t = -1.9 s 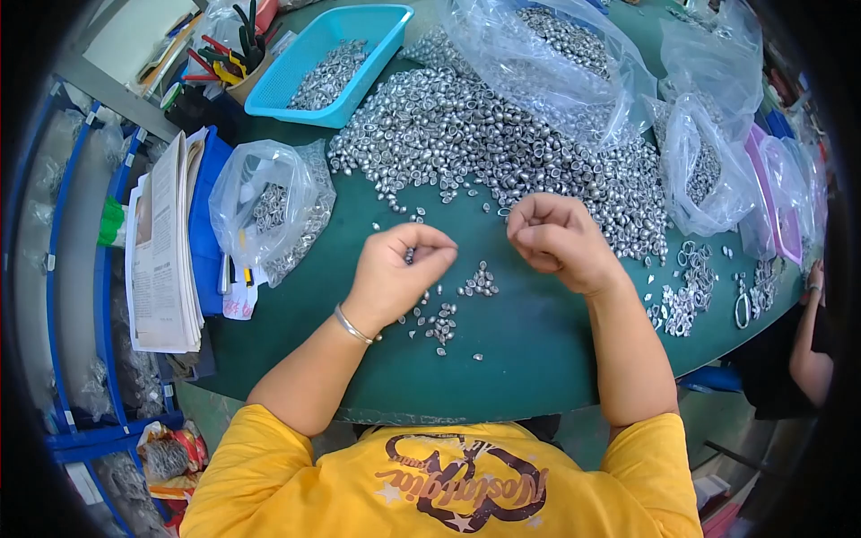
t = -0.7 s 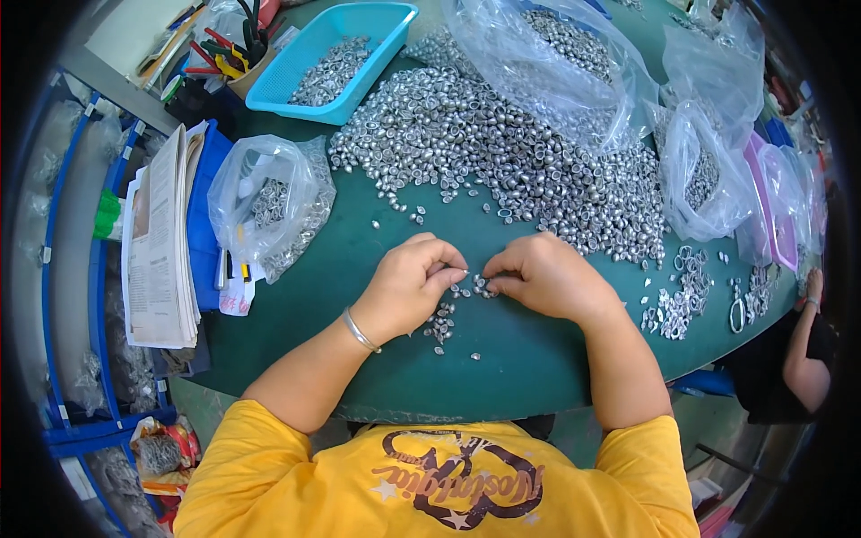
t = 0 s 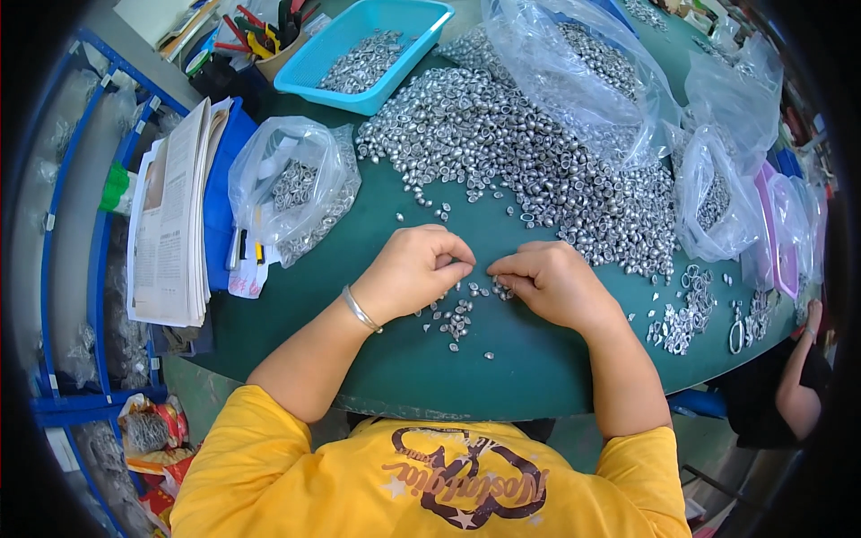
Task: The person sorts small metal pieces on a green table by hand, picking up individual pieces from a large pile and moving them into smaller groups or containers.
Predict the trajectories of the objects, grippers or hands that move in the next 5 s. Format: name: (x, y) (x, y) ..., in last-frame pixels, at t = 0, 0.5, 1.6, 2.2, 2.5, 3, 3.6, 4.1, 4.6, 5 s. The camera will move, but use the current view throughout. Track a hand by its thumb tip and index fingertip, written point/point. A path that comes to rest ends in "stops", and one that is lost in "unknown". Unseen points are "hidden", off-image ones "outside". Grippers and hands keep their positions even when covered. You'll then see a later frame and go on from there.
handful of small silver metal pieces: (443, 260) (446, 257) (450, 269) hidden hidden hidden (445, 253) (432, 254) (417, 255) (403, 261)
handful of small silver metal pieces: hidden (566, 258) hidden hidden hidden (564, 252) (561, 267) (556, 276) hidden hidden
left hand: (466, 272)/(467, 264) (482, 268)/(484, 268) (465, 232)/(472, 244) (460, 268)/(453, 256) (459, 283)/(452, 273) (474, 249)/(479, 256) (480, 268)/(476, 264) (475, 296)/(474, 290) (430, 228)/(435, 224) (444, 291)/(446, 279)
right hand: (508, 279)/(497, 271) (545, 224)/(535, 238) (500, 287)/(498, 281) (509, 263)/(505, 269) (510, 288)/(511, 274) (562, 224)/(553, 233) (552, 260)/(543, 256) (531, 256)/(525, 266) (487, 285)/(488, 288) (459, 301)/(461, 289)

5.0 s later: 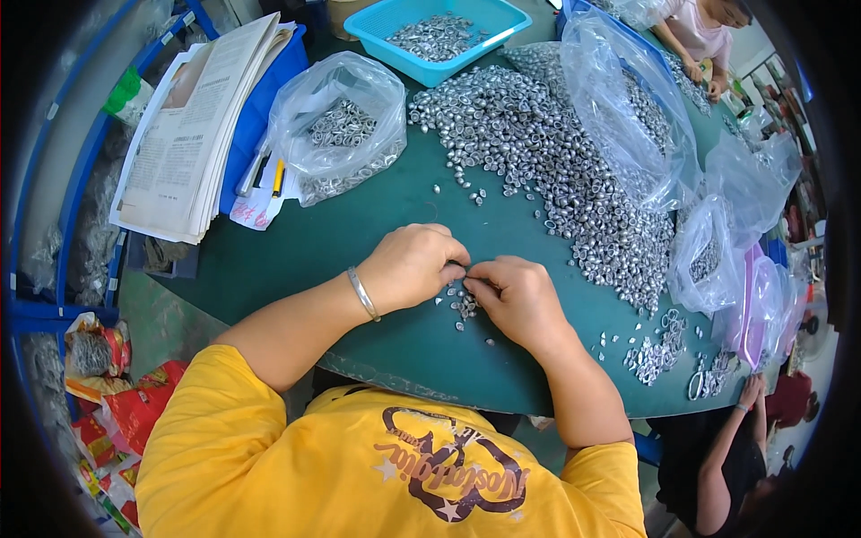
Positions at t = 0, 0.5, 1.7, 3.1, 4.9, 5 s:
handful of small silver metal pieces: (439, 230) (422, 231) (410, 222) hidden hidden hidden
left hand: (458, 271)/(463, 261) (445, 210)/(448, 210) (448, 237)/(445, 233) (459, 255)/(464, 255) (455, 307)/(457, 298) (454, 311)/(457, 301)
right hand: (471, 284)/(475, 274) (485, 292)/(481, 284) (458, 281)/(458, 268) (484, 307)/(479, 301) (485, 307)/(481, 299) (492, 303)/(491, 297)

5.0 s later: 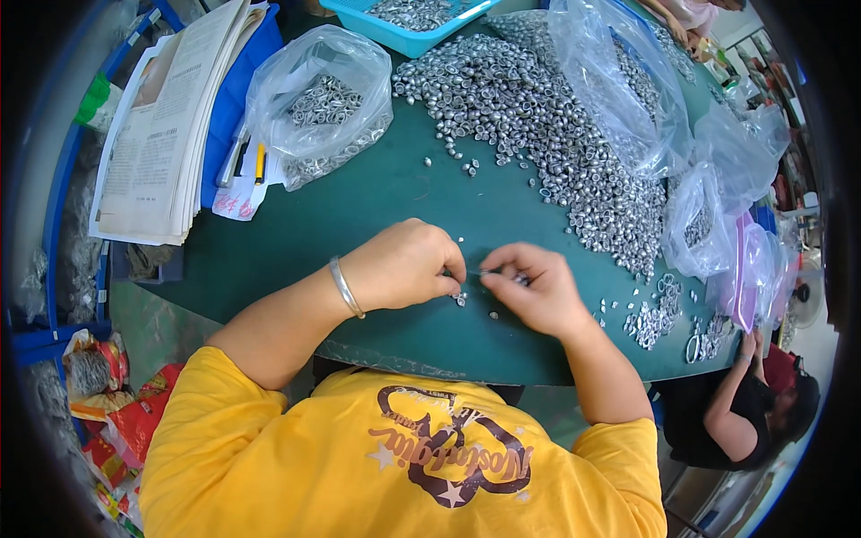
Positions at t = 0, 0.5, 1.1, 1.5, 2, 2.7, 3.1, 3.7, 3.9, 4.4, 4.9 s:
handful of small silver metal pieces: (521, 280) (536, 278) (556, 276) (654, 234) (712, 205) hidden hidden hidden hidden hidden hidden
left hand: (454, 287)/(456, 277) (456, 293)/(452, 283) (462, 288)/(460, 281) (547, 266)/(546, 262) (772, 441)/(806, 310) (716, 493)/(752, 327) unknown
right hand: (493, 276)/(491, 270) (489, 292)/(484, 287) (555, 252)/(540, 262) (531, 221)/(509, 219) (729, 222)/(716, 217) (598, 358)/(608, 349) (605, 344)/(615, 342) (557, 239)/(555, 232) (537, 211)/(530, 202) (502, 326)/(501, 317) (481, 281)/(478, 273)

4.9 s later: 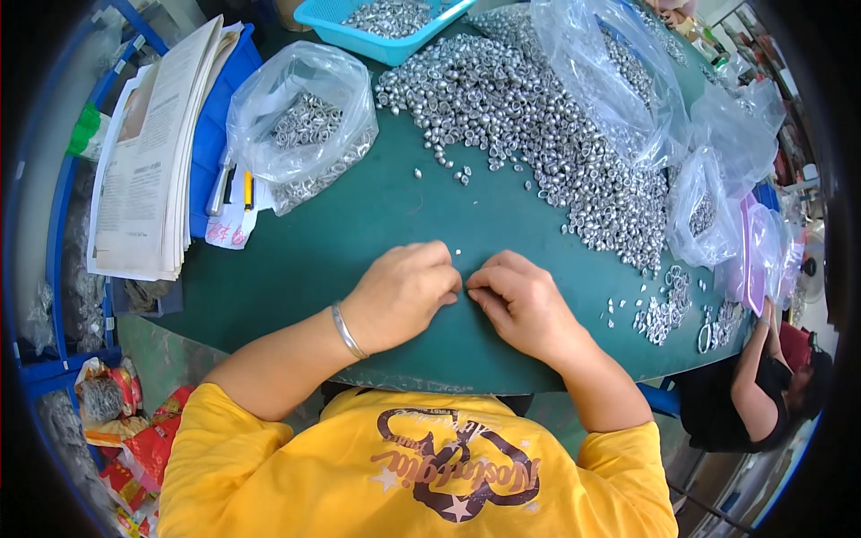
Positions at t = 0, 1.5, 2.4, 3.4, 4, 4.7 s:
batch of silver metal shells: hidden (527, 141) (531, 176) (547, 240) (491, 269) (486, 269)
left hand: (449, 294)/(451, 284) (397, 10)/(397, 2) (502, 190)/(510, 156) (506, 274)/(523, 221) (416, 250)/(417, 217) (414, 250)/(419, 229)
right hand: (481, 292)/(477, 284) (488, 259)/(479, 248) (501, 225)/(531, 167) (543, 233)/(532, 211) (511, 186)/(508, 185) (526, 211)/(515, 203)

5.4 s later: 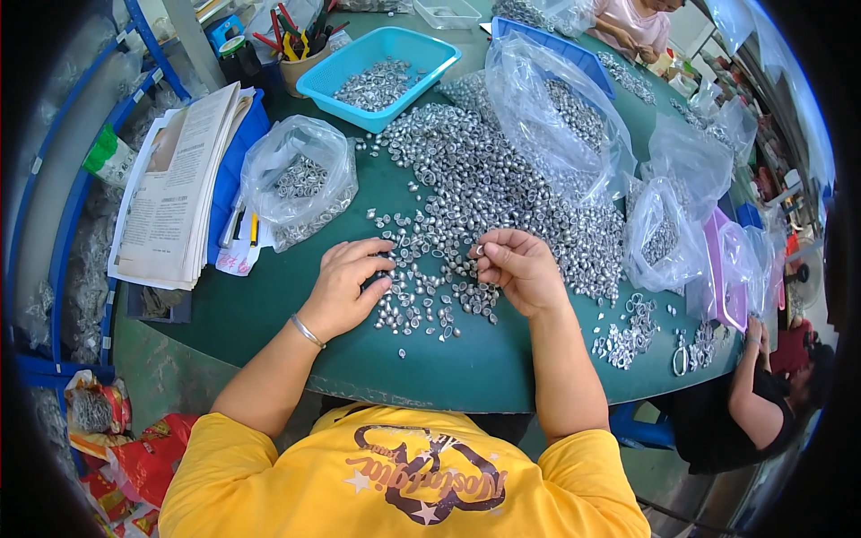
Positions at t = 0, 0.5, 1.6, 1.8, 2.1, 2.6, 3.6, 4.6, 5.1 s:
batch of silver metal shells: (430, 282) (430, 282) (430, 282) (430, 282) (430, 282) (465, 291) (411, 291) stops
left hand: (385, 284)/(390, 269) (385, 284)/(390, 269) (386, 281)/(389, 266) (386, 281)/(390, 267) (387, 284)/(388, 269) (460, 268)/(465, 262) (378, 87)/(375, 79) (414, 241)/(421, 235) (418, 250)/(427, 245)
right hand: (491, 243)/(481, 235) (499, 244)/(491, 232) (453, 333)/(451, 330) (449, 316)/(449, 314) (459, 300)/(457, 301) (548, 214)/(541, 225) (507, 252)/(503, 247) (457, 261)/(456, 259) (460, 248)/(457, 253)

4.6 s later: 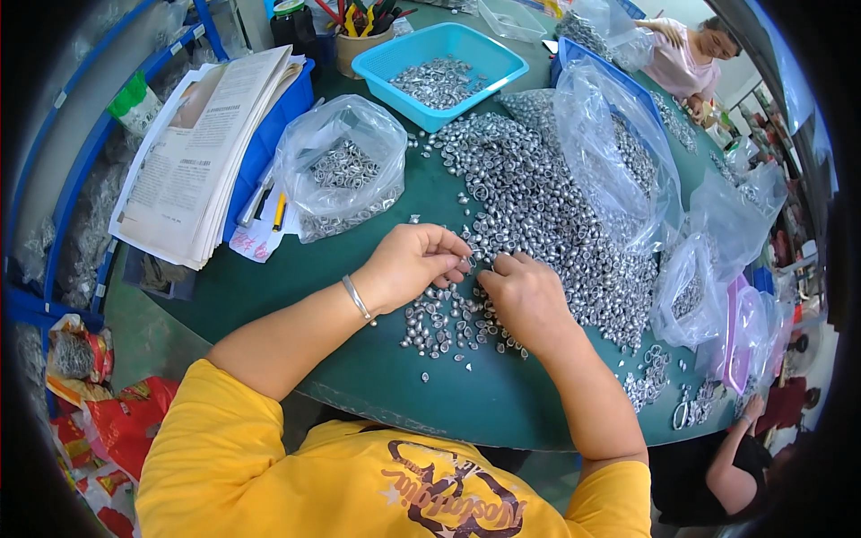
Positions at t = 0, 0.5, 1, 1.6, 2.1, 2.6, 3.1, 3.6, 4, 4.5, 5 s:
oval silver metal ring: hidden (501, 281) (450, 241) (452, 238) (441, 236) hidden hidden hidden hidden hidden hidden
few small silver metal pieces: hidden hidden hidden hidden hidden hidden (434, 249) (456, 259) (404, 232) (382, 304) hidden
left hand: (457, 258)/(466, 253) (464, 270)/(473, 265) (443, 236)/(448, 229) (443, 235)/(449, 228) (432, 241)/(450, 222) (427, 227)/(433, 218) (450, 260)/(450, 254) (450, 253)/(462, 248) (414, 215)/(426, 206) (387, 271)/(413, 284) (368, 180)/(384, 173)
right hand: (497, 286)/(497, 284) (507, 276)/(504, 280) (486, 256)/(486, 253) (521, 248)/(513, 239) (480, 285)/(479, 277) (480, 267)/(480, 265) (492, 264)/(486, 261) (501, 268)/(494, 258) (459, 298)/(450, 281) (477, 290)/(476, 282) (558, 293)/(552, 284)

